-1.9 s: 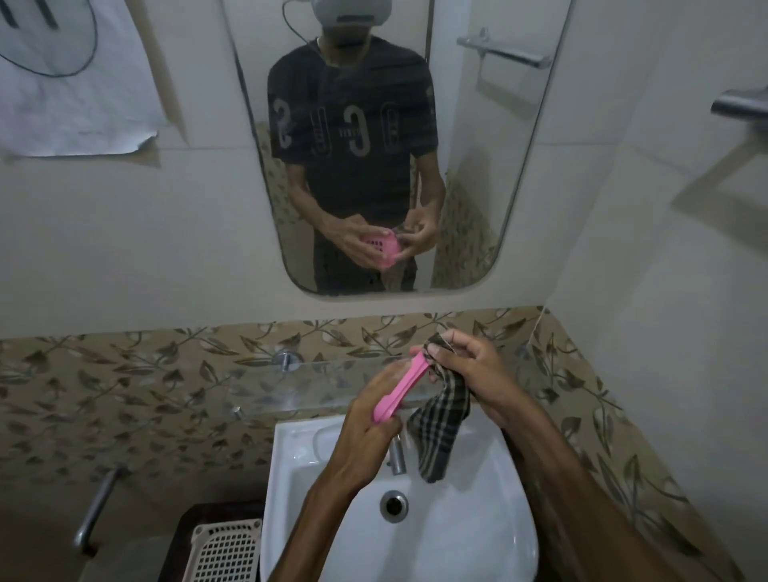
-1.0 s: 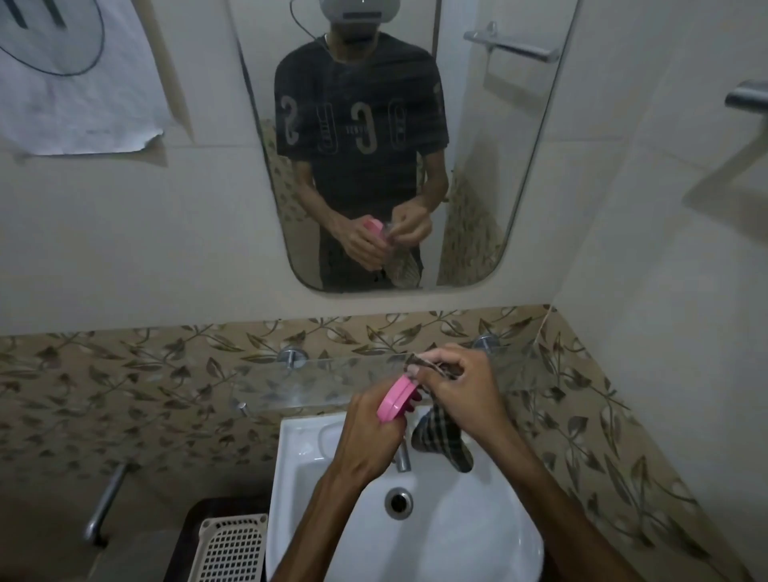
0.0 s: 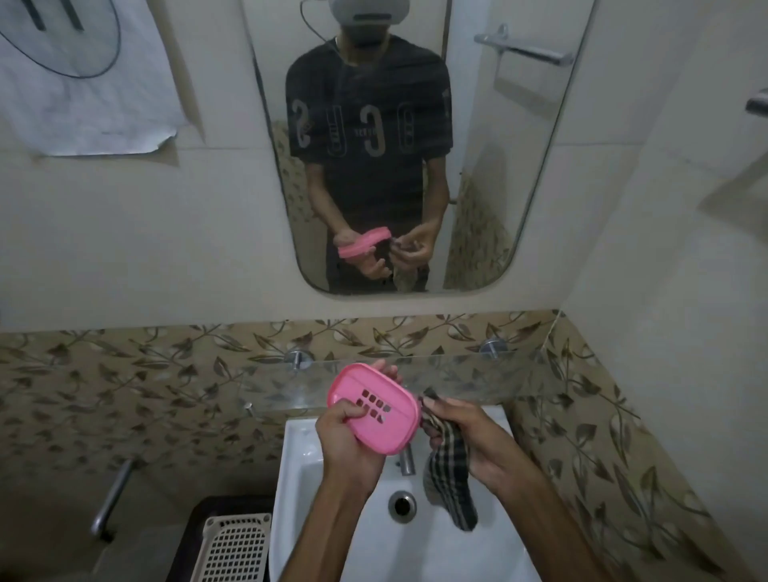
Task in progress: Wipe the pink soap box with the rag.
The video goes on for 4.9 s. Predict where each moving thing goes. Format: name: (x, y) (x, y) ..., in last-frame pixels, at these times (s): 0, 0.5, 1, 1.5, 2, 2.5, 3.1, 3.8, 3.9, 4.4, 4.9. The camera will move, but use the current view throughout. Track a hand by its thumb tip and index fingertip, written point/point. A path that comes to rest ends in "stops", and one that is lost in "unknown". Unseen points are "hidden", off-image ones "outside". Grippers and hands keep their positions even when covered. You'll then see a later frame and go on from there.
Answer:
pink soap box: (373, 408) (405, 394) (393, 387) (392, 390) (387, 379) (392, 385) (388, 387) (380, 377) (381, 382) (389, 399) (386, 396)
dark plaid rag: (448, 466) (442, 478) (425, 499) (431, 457) (420, 464) (434, 424) (430, 476) (396, 489) (408, 456) (435, 479) (415, 451)
left hand: (365, 412)/(380, 368) (400, 417)/(387, 389) (399, 377)/(428, 398) (378, 368)/(414, 374) (383, 373)/(413, 366) (387, 378)/(413, 368) (384, 384)/(412, 371) (393, 390)/(409, 383) (397, 384)/(411, 378) (375, 383)/(401, 365) (372, 377)/(391, 356)
right hand: (418, 405)/(411, 409) (422, 407)/(419, 410) (387, 430)/(380, 423) (418, 409)/(416, 382) (415, 414)/(404, 394) (425, 419)/(412, 409) (423, 422)/(408, 410) (390, 433)/(388, 413) (398, 436)/(392, 417) (421, 427)/(410, 413) (412, 414)/(402, 401)

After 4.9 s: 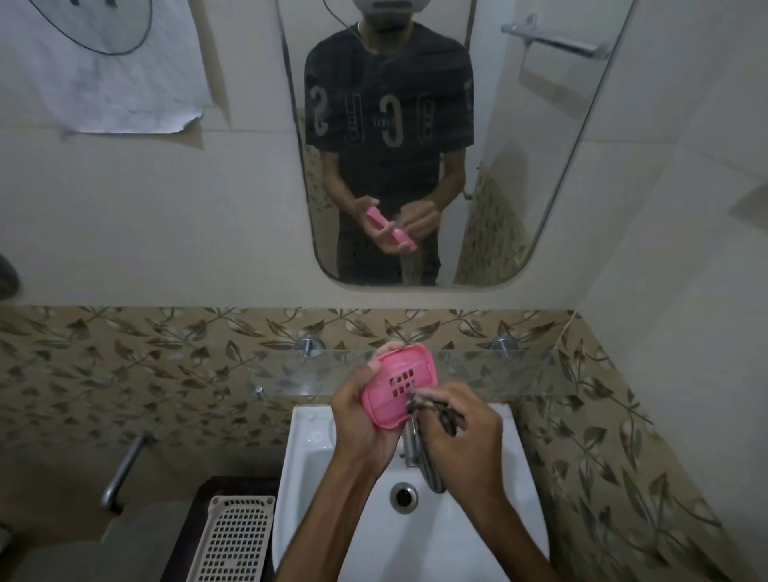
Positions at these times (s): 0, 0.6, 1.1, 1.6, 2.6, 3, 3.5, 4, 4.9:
dark plaid rag: (425, 442) (415, 430) (415, 425) (410, 468) (440, 467) (442, 440) (439, 476) (417, 472) (413, 469)
left hand: (386, 366)/(405, 347) (377, 365)/(400, 350) (384, 366)/(403, 349) (395, 368)/(407, 352) (387, 344)/(423, 361) (389, 345)/(419, 357) (398, 358)/(426, 365) (386, 359)/(412, 362) (390, 373)/(402, 351)
right hand: (423, 405)/(414, 391) (403, 421)/(391, 407) (404, 419)/(392, 403) (406, 413)/(403, 401) (423, 419)/(411, 401) (425, 418)/(414, 402) (427, 421)/(420, 406) (421, 414)/(413, 397) (425, 417)/(426, 405)

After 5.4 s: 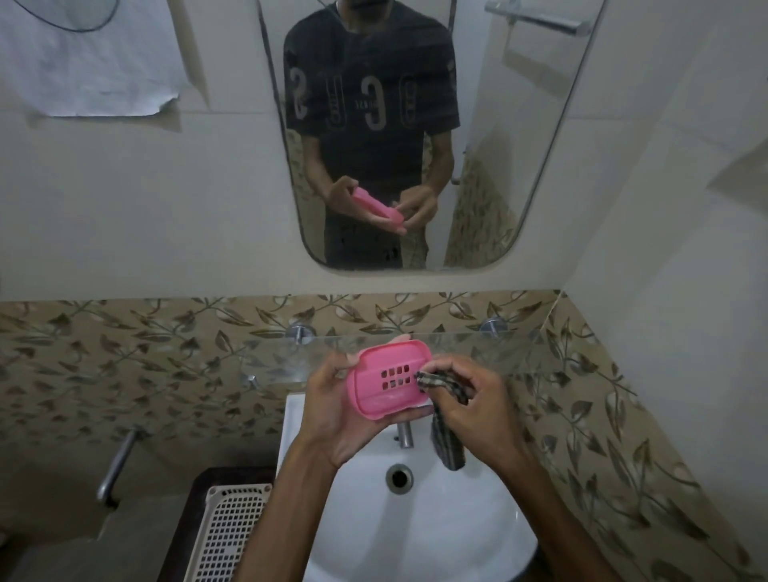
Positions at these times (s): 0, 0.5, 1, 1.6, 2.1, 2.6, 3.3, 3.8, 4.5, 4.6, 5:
pink soap box: (391, 378) (391, 381) (386, 375) (390, 375) (388, 358) (379, 370) (387, 380) (390, 362) (384, 373) (386, 368) (380, 377)
dark plaid rag: (444, 418) (441, 450) (431, 431) (414, 438) (401, 451) (418, 428) (431, 357) (401, 489) (424, 391) (403, 460) (420, 400)
left hand: (373, 355)/(408, 345) (366, 363)/(403, 345) (366, 356)/(397, 349) (375, 356)/(403, 351) (369, 334)/(395, 338) (360, 343)/(387, 335) (370, 353)/(397, 340) (372, 342)/(397, 341) (362, 351)/(387, 340) (364, 347)/(393, 348) (363, 352)/(388, 346)
right hand: (426, 383)/(419, 370) (428, 386)/(425, 369) (420, 385)/(410, 372) (401, 396)/(391, 380) (389, 392)/(374, 374) (415, 339)/(411, 322) (422, 352)/(415, 334) (385, 405)/(374, 385) (408, 388)/(402, 374) (389, 406)/(376, 390) (414, 349)/(403, 333)

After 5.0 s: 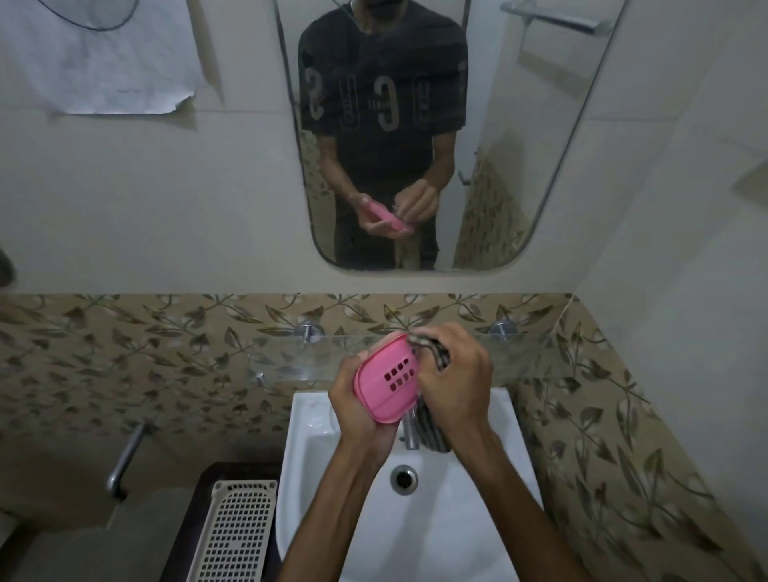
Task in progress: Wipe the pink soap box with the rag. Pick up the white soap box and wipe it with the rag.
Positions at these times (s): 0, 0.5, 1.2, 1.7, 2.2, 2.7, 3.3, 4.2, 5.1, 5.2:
pink soap box: (389, 378) (399, 367) (395, 374) (399, 388) (417, 408) (426, 483) (366, 451) (346, 409) (337, 414) (337, 414)
dark plaid rag: (428, 402) (398, 488) (415, 489) (439, 373) (462, 474) (461, 549) (384, 513) (347, 453) (402, 465) (407, 462)
white soap box: (340, 415) (340, 415) (340, 415) (340, 415) (340, 415) (340, 415) (358, 402) (299, 413) (382, 394) (386, 389)
left hand: (373, 352)/(397, 347) (375, 352)/(397, 358) (372, 356)/(397, 360) (383, 364)/(409, 359) (407, 380)/(421, 368) (443, 507)/(439, 440) (348, 428)/(342, 396) (309, 448)/(287, 415) (394, 427)/(363, 376) (391, 406)/(374, 376)
right hand: (423, 350)/(412, 334) (396, 412)/(382, 392) (404, 412)/(389, 394) (430, 368)/(424, 349) (470, 419)/(465, 407) (428, 482)/(425, 491) (370, 470)/(374, 468) (344, 420)/(341, 428) (397, 423)/(394, 430) (398, 419)/(392, 426)

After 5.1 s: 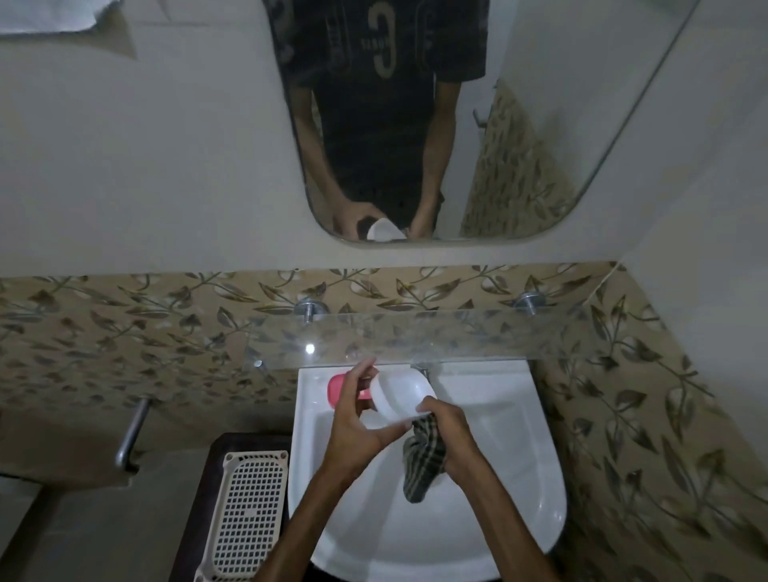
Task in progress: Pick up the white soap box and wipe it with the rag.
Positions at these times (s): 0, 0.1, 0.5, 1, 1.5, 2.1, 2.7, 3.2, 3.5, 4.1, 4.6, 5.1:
dark plaid rag: (421, 456) (428, 455) (455, 461) (471, 441) (453, 436) (471, 375) (453, 405) (478, 458) (449, 401) (449, 475) (457, 402) (453, 422)
white soap box: (401, 394) (406, 389) (422, 407) (442, 409) (456, 401) (461, 399) (455, 392) (449, 394) (450, 390) (451, 387) (447, 409) (454, 424)
left hand: (413, 421)/(375, 362) (410, 403)/(388, 362) (402, 383)/(421, 365) (429, 379)/(437, 356) (442, 383)/(448, 344) (447, 380)/(453, 332) (433, 379)/(448, 332) (434, 381)/(445, 327) (434, 378)/(440, 331) (456, 400)/(439, 324) (442, 361)/(456, 367) (453, 380)/(461, 375)
right hand: (415, 411)/(411, 416) (417, 409)/(409, 413) (429, 395)/(427, 408) (470, 376)/(469, 372) (447, 400)/(452, 378) (461, 372)/(460, 357) (437, 400)/(445, 411) (439, 387)/(442, 393) (434, 394)/(437, 407) (431, 406)/(422, 399) (453, 401)/(442, 391) (449, 418)/(444, 424)

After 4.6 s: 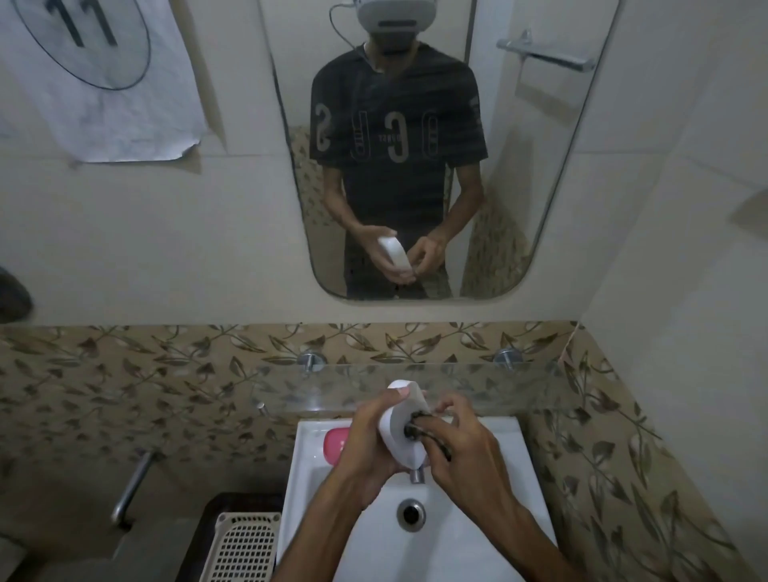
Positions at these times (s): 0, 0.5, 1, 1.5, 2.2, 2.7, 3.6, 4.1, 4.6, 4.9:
dark plaid rag: (428, 437) (427, 457) (435, 449) (430, 444) (430, 471) (402, 478) (414, 433) (397, 502) (415, 478) (429, 448)
white soap box: (404, 425) (411, 437) (408, 428) (408, 430) (395, 426) (399, 422) (387, 429) (402, 422) (386, 418) (400, 434)
left hand: (409, 392)/(426, 404) (418, 410)/(432, 412) (408, 415)/(428, 419) (427, 406)/(431, 403) (398, 411)/(415, 394) (395, 406)/(417, 396) (395, 405)/(416, 390) (393, 409)/(414, 400) (367, 395)/(390, 401) (411, 402)/(428, 403)
right hand: (426, 437)/(415, 425) (423, 454)/(419, 460) (422, 447)/(424, 454) (424, 445)/(423, 449) (411, 431)/(411, 436) (383, 452)/(374, 442) (415, 412)/(412, 408) (388, 444)/(374, 437) (416, 431)/(417, 417) (432, 405)/(435, 389)

